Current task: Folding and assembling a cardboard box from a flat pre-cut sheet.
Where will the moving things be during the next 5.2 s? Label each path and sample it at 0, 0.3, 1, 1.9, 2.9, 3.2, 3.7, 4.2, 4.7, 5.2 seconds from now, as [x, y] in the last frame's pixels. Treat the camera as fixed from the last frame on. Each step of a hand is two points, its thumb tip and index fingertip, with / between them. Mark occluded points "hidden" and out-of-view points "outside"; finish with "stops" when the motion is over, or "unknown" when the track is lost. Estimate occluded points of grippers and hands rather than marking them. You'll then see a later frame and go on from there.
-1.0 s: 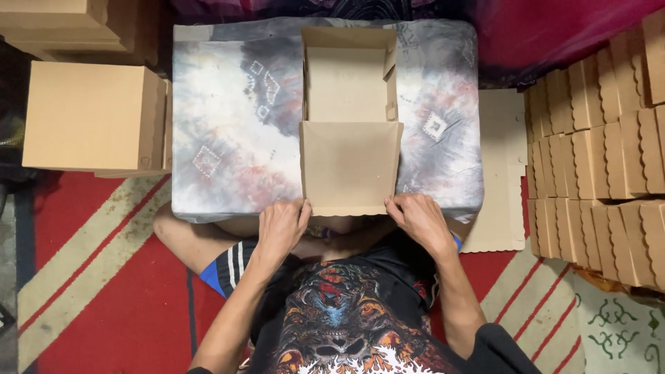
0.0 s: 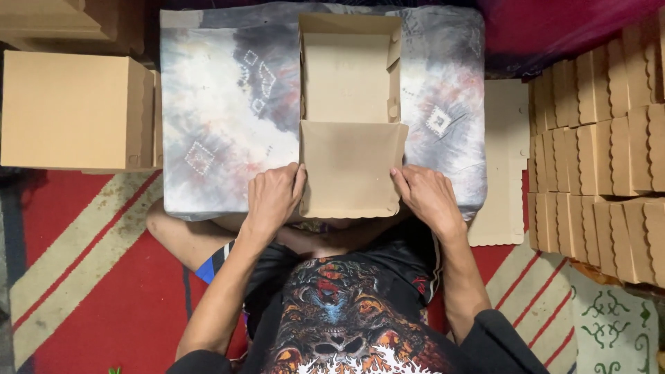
open brown cardboard box with scalloped lid: [351, 121] [351, 118] [350, 119] [351, 120] [351, 119] [351, 117] [351, 119] [351, 115] [344, 99] [351, 97]
left hand: [303, 167]/[290, 186] [302, 144]/[290, 169] [303, 135]/[288, 153] [311, 131]/[294, 145] [313, 136]/[287, 108] [337, 224]/[334, 205] [321, 212]/[324, 210] [319, 204]/[319, 205] [321, 191]/[324, 191] [359, 189]/[361, 188]
right hand: [392, 170]/[408, 194] [394, 149]/[412, 170] [398, 135]/[412, 161] [393, 128]/[406, 144] [394, 135]/[407, 136] [350, 221]/[356, 201] [352, 209]/[352, 208] [344, 204]/[345, 205] [339, 191]/[338, 189] [385, 191]/[387, 189]

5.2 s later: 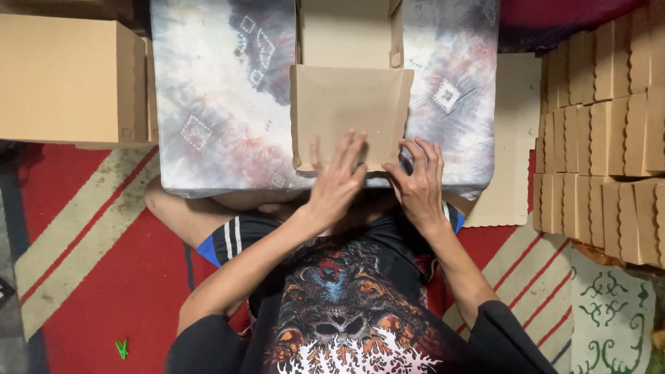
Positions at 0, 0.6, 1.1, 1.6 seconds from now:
left hand: [358, 167]/[360, 166] [297, 164]/[295, 165] [300, 167]/[298, 169] [343, 166]/[344, 169]
right hand: [384, 169]/[387, 167] [380, 166]/[384, 164] [333, 169]/[332, 166] [388, 168]/[389, 165]

